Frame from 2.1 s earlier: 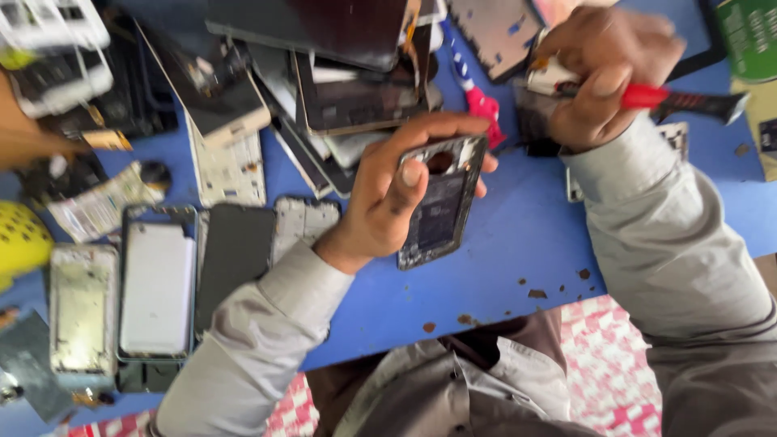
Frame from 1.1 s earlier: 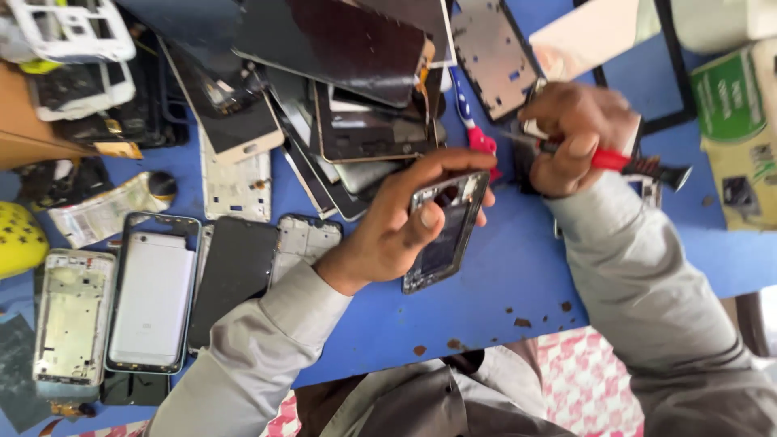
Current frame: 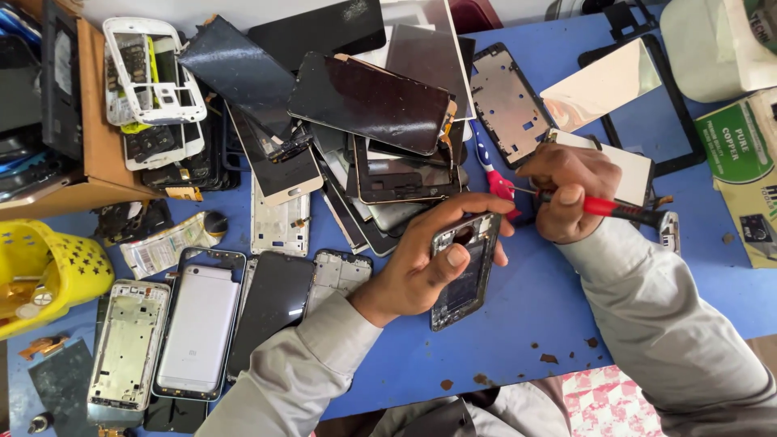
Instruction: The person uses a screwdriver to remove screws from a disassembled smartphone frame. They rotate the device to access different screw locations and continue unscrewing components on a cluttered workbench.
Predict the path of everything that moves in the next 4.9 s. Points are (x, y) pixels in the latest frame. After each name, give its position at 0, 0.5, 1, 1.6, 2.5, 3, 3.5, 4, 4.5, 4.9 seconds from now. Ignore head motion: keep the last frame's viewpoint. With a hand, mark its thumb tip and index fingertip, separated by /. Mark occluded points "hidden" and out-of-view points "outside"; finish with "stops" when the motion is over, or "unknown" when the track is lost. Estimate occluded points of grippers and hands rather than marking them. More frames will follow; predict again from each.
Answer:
black smartphone frame: (465, 273) (460, 273) (463, 274) (466, 269) (477, 215) (474, 213) (460, 203) (466, 191) (469, 188) (473, 191)
red and black screwdriver: (595, 205) (587, 194) (538, 203) (551, 197) (546, 190) (558, 192) (515, 246) (499, 252) (503, 256) (501, 257)
left hand: (457, 255)/(506, 208) (421, 226)/(497, 199) (434, 219)/(494, 199) (446, 255)/(481, 194) (432, 236)/(462, 171) (401, 200)/(460, 176) (394, 194)/(455, 166) (393, 193)/(457, 169) (403, 200)/(460, 159) (406, 201)/(466, 182)
right hand: (570, 187)/(529, 173) (559, 163)/(527, 166) (502, 156)/(513, 143) (519, 154)/(516, 138) (493, 175)/(513, 155) (517, 157)/(545, 132) (481, 230)/(479, 211) (459, 229)/(466, 224) (465, 224)/(471, 220) (466, 218)/(473, 220)

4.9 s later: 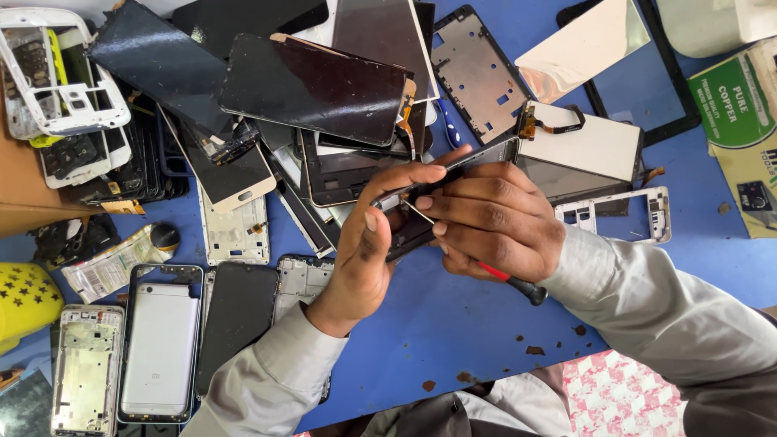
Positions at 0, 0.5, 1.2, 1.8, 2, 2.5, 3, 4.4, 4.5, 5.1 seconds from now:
black smartphone frame: (443, 194) (442, 196) (441, 198) (443, 197) (444, 198) (442, 202) (442, 214) (471, 224) (471, 224) (467, 230)
red and black screwdriver: (481, 262) (484, 257) (482, 259) (492, 254) (494, 253) (498, 252) (515, 246) (543, 191) (543, 191) (539, 206)
left hand: (364, 215)/(436, 180) (357, 211)/(432, 178) (359, 215)/(435, 179) (361, 214)/(436, 179) (365, 212)/(438, 181) (376, 218)/(443, 178) (383, 219)/(452, 178) (462, 232)/(471, 198) (462, 231)/(470, 199) (459, 227)/(465, 205)
right hand: (441, 218)/(446, 223) (439, 223)/(445, 220) (438, 225)/(444, 223) (446, 226)/(455, 216) (443, 225)/(454, 213) (446, 228)/(457, 215) (470, 222)/(466, 208) (487, 178)/(477, 181) (485, 180)/(473, 184) (487, 191)/(458, 195)

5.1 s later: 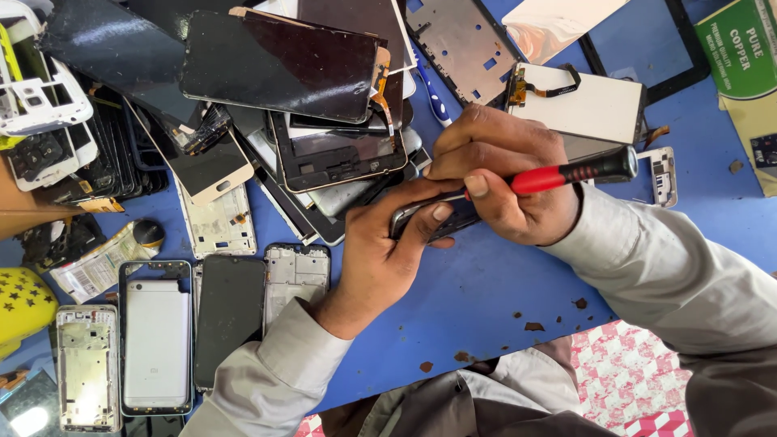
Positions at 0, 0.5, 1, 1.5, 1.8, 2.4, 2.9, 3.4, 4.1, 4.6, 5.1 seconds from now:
black smartphone frame: (455, 210) (454, 209) (456, 206) (451, 209) (450, 205) (458, 213) (458, 212) (431, 227) (465, 212) (460, 222) (459, 227)
red and black screwdriver: (529, 182) (524, 162) (527, 155) (520, 174) (513, 193) (520, 190) (499, 227) (507, 220) (519, 211) (498, 212) (500, 193)
left hand: (445, 208)/(453, 183) (438, 199)/(455, 175) (436, 194)/(456, 173) (439, 197)/(449, 172) (450, 211)/(446, 171) (457, 218)/(457, 201) (452, 225)/(461, 207) (446, 226)/(451, 210) (462, 226)/(454, 202) stops
right hand: (470, 170)/(442, 174) (484, 192)/(450, 111) (533, 166)/(577, 56) (462, 166)/(467, 140) (472, 188)/(492, 164) (484, 163)/(529, 157) (465, 202)/(499, 221) (448, 206)/(476, 219) (489, 181)/(527, 170) (468, 186)/(488, 185) (463, 171)/(481, 162)

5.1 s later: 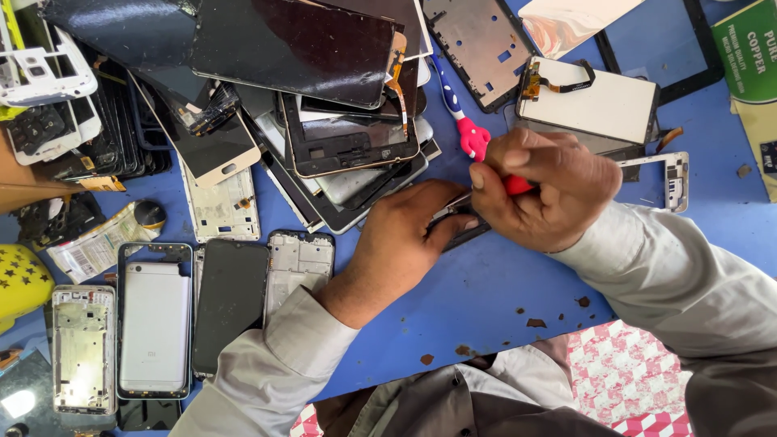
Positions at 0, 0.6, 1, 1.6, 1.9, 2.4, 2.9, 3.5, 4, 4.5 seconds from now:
black smartphone frame: (469, 218) (479, 213) (472, 217) (481, 209) stops
red and black screwdriver: (516, 185) (539, 177) (515, 183) (547, 194) (542, 193) (532, 188) (533, 175) (544, 162) (524, 185) (538, 185)
right hand: (477, 161)/(500, 150) (512, 149)/(544, 118) (490, 160)/(506, 144) (510, 165)/(549, 145) (520, 165)/(558, 142) (499, 161)/(526, 136) (503, 146)/(532, 130) (512, 125)/(544, 107) (496, 160)/(519, 143) (497, 155)/(522, 133)

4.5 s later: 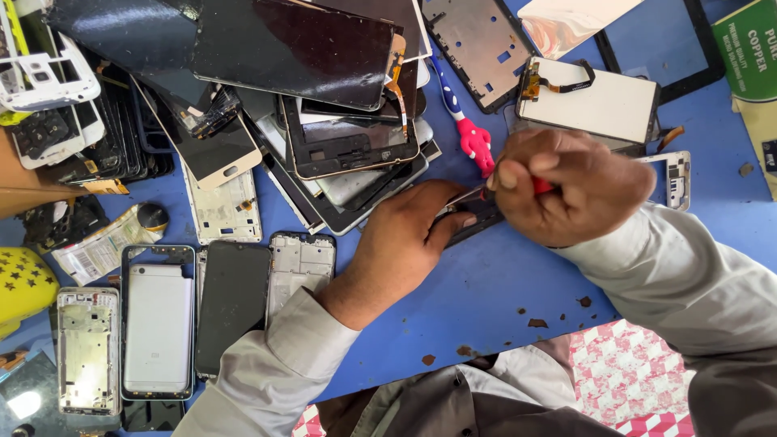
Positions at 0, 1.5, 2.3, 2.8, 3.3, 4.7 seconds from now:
red and black screwdriver: (538, 185) (534, 187) (527, 199) (528, 189) stops
right hand: (497, 154)/(521, 133) (502, 156)/(528, 138) (509, 172)/(527, 187) (500, 159)/(525, 144) (499, 165)/(522, 152) (493, 165)/(518, 148)

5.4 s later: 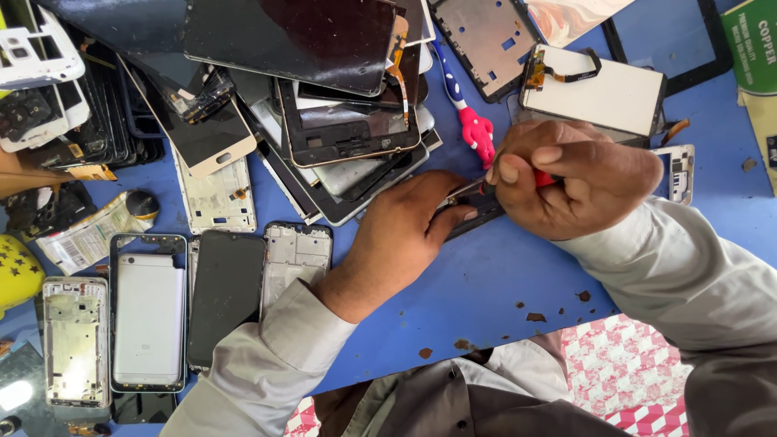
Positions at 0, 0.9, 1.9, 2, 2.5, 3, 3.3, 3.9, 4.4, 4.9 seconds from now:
black smartphone frame: (482, 204) (482, 205) (482, 202) (476, 207) (476, 207) (473, 208) (474, 207) (465, 214) (471, 218) (465, 221)
red and black screwdriver: (541, 177) (543, 183) (549, 189) (528, 191) (533, 200) (520, 198) (520, 196) (517, 186) (518, 167) (501, 173)
right hand: (506, 150)/(535, 130) (509, 157)/(541, 134) (509, 167)/(535, 162) (502, 169)/(528, 159) (494, 175)/(521, 174) (484, 187)/(505, 186) (490, 184)/(512, 178) (474, 168)/(502, 147) (477, 146)/(511, 108) (463, 164)/(477, 122)

